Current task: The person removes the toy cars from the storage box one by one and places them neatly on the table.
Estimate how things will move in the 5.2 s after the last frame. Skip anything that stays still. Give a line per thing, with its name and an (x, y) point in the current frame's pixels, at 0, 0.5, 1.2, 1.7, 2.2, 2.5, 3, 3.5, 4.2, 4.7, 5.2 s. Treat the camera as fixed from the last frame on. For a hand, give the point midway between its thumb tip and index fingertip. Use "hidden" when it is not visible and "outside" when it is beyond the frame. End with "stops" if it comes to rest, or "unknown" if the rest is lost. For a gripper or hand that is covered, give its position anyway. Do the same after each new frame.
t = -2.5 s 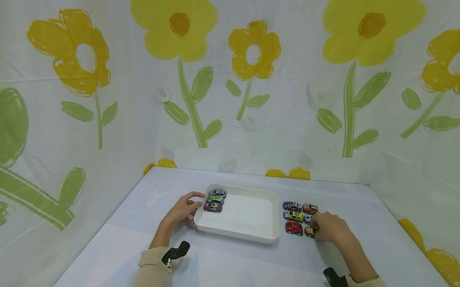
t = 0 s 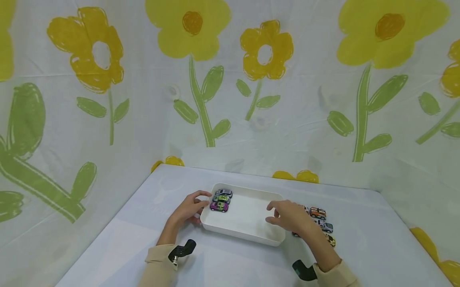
purple and green toy car: (219, 206) (219, 206) (219, 206) (216, 205) (215, 206) (215, 207) (216, 210) (223, 212) (241, 217) (250, 218) (257, 217)
right hand: (266, 218) (247, 215) (225, 209) (214, 206) (213, 208) (214, 210) (217, 213) (223, 215) (240, 220) (249, 220) (255, 220)

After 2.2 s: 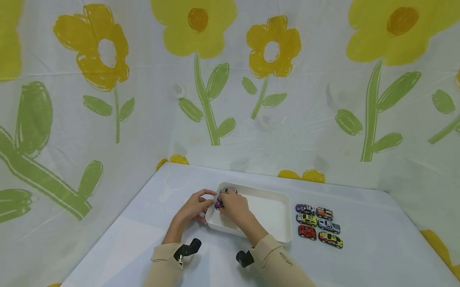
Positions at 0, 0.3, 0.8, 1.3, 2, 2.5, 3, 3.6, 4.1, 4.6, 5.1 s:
purple and green toy car: (220, 205) (220, 206) (221, 209) (228, 212) (246, 216) (255, 217) (263, 217) (277, 211) (302, 208) (327, 210) (339, 211)
right hand: (218, 207) (219, 210) (222, 212) (228, 215) (245, 219) (254, 220) (261, 220) (275, 214) (299, 212) (326, 214) (339, 216)

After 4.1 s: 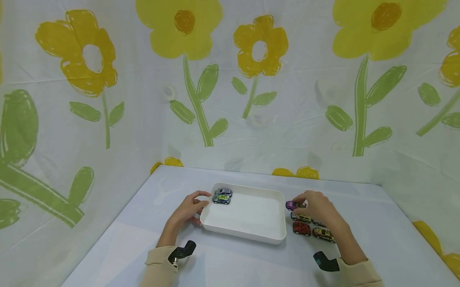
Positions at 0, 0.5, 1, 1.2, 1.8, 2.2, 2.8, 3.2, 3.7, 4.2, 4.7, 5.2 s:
purple and green toy car: (294, 205) (319, 206) (331, 207) (335, 207) (337, 212) stops
right hand: (292, 209) (319, 210) (332, 211) (335, 211) (338, 215) (339, 215) (339, 215) (340, 215) (339, 212) (323, 206) (292, 203) (263, 199)

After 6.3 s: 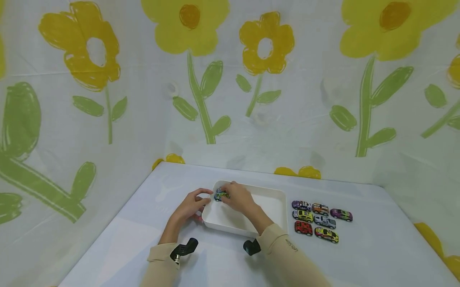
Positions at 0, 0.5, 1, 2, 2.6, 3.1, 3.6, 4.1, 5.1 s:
lime green and blue toy car: (222, 196) (221, 196) (223, 200) (235, 204) (253, 208) (262, 209) (274, 203) (296, 205) (339, 214)
right hand: (220, 196) (217, 199) (221, 202) (233, 207) (252, 212) (261, 214) (274, 207) (295, 210) (343, 219)

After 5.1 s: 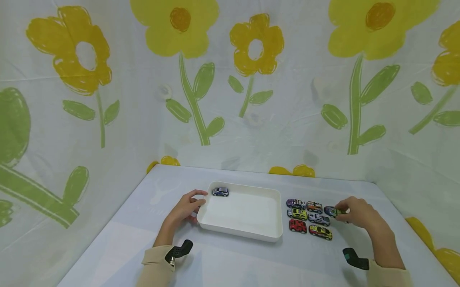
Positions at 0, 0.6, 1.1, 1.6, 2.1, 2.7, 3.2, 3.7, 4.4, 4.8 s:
lime green and blue toy car: (332, 211) (339, 220) (338, 223) stops
right hand: (335, 216) (339, 222) (337, 225) (337, 225) (337, 225) (337, 224) (329, 217) (307, 213) (267, 212) (251, 208)

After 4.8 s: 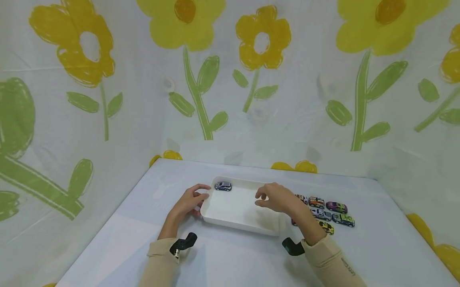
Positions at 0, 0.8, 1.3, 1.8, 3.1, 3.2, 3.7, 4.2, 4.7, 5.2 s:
silver and dark blue toy car: (224, 186) (224, 186) (223, 186) (223, 187) (228, 193) (230, 194) (238, 199) (246, 204) (250, 207) (262, 203)
right hand: (255, 204) (227, 194) (220, 188) (221, 188) (228, 198) (229, 198) (238, 202) (245, 207) (250, 210) (262, 207)

